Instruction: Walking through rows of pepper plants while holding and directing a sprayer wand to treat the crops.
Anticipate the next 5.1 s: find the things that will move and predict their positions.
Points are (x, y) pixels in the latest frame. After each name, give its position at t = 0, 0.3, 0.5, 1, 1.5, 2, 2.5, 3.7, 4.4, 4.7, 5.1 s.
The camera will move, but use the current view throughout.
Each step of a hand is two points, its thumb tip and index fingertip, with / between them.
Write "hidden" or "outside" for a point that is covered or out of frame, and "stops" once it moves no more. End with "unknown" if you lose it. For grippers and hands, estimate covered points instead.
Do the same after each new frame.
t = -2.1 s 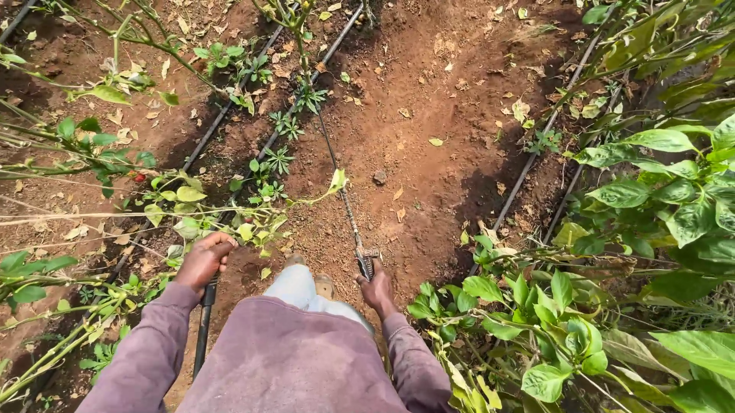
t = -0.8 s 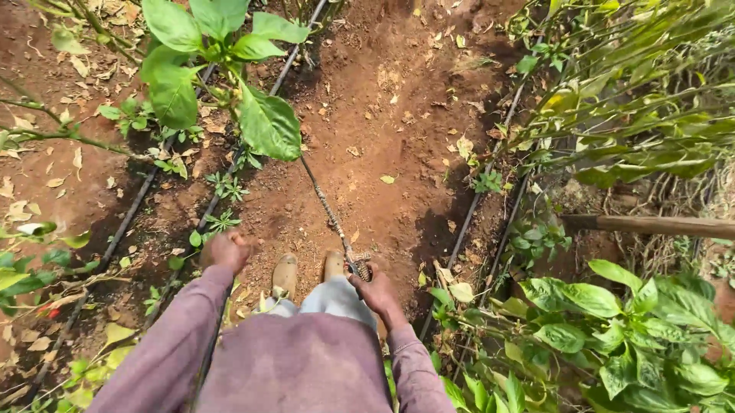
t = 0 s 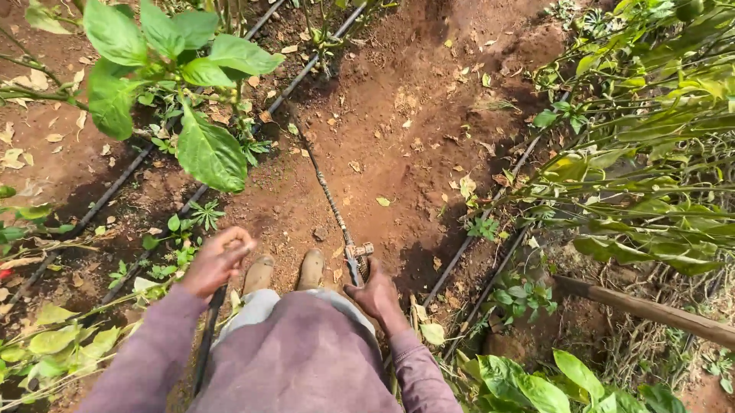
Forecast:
metal sprayer wand: (328, 196) (318, 203) (308, 193) (304, 190) (311, 189) (337, 177) (338, 181) (338, 177) (333, 181) (350, 178) (417, 153)
black sprayer pump lever: (208, 333) (204, 351) (212, 334) (180, 307) (175, 300) (184, 294) (188, 296) (183, 293) (192, 282) (222, 245) (316, 219)
left hand: (245, 249)/(247, 250) (247, 288)/(239, 290) (255, 239)/(253, 243) (222, 211)/(223, 215) (223, 205)/(222, 210) (235, 205)/(224, 222) (232, 206)/(228, 220) (228, 204)/(223, 214) (235, 223)/(233, 232) (266, 180)/(268, 186) (359, 151)/(353, 152)
right hand: (338, 287)/(363, 260) (346, 296)/(364, 265) (342, 289)/(357, 262) (331, 284)/(345, 259) (328, 280)/(346, 256) (338, 267)/(357, 251) (339, 274)/(358, 257) (336, 272)/(356, 255) (328, 270)/(353, 257) (360, 252)/(376, 244) (417, 227)/(431, 221)

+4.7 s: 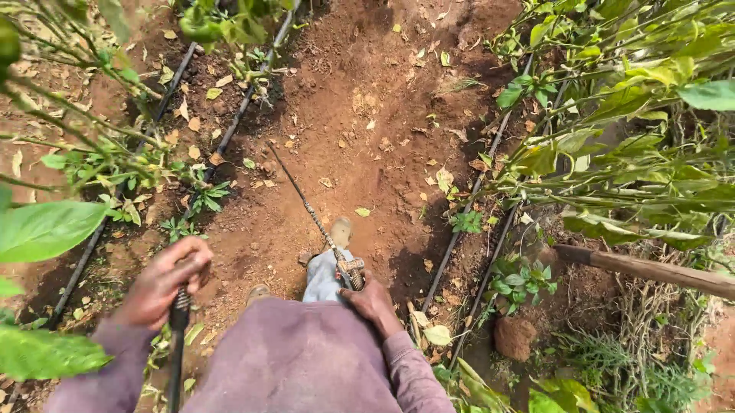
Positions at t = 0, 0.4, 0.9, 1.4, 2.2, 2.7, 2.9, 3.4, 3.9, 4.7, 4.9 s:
metal sprayer wand: (314, 215) (378, 172) (396, 100) (364, 50) (351, 25) (348, 28) (350, 23) outside outside outside outside
black sprayer pump lever: (177, 344) (279, 278) (300, 183) (326, 152) (346, 126) (344, 109) (345, 102) outside outside (333, 87) (330, 83)
left hand: (211, 260)/(216, 264) (311, 192)/(306, 194) (338, 169)/(324, 185) (318, 85)/(325, 92) (316, 36)/(326, 53) (329, 22)/(330, 34) (329, 15)/(332, 26) outside outside (335, 2)/(332, 7) outside/(329, 6)
right hand: (338, 291)/(357, 274) (391, 252)/(407, 239) (410, 196)/(432, 172) (416, 120)/(422, 97) (429, 70)/(419, 48) (431, 80)/(418, 61) (433, 76)/(418, 58) (443, 48)/(441, 38) (455, 31)/(454, 18) (434, 40)/(435, 22) (429, 47)/(431, 30)

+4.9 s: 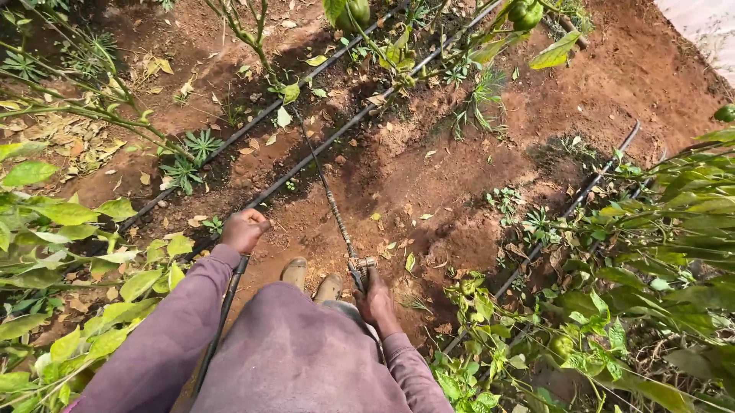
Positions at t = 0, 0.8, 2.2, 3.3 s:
metal sprayer wand: (331, 200) (334, 208) (374, 219) (375, 219)
black sprayer pump lever: (224, 312) (221, 303) (231, 301) (195, 301)
left hand: (273, 224)/(268, 226) (278, 220)/(276, 219) (292, 229)/(289, 229) (251, 229)/(251, 234)
right hand: (353, 292)/(367, 268) (345, 303)/(363, 278) (366, 314)/(385, 297) (367, 305)/(392, 297)

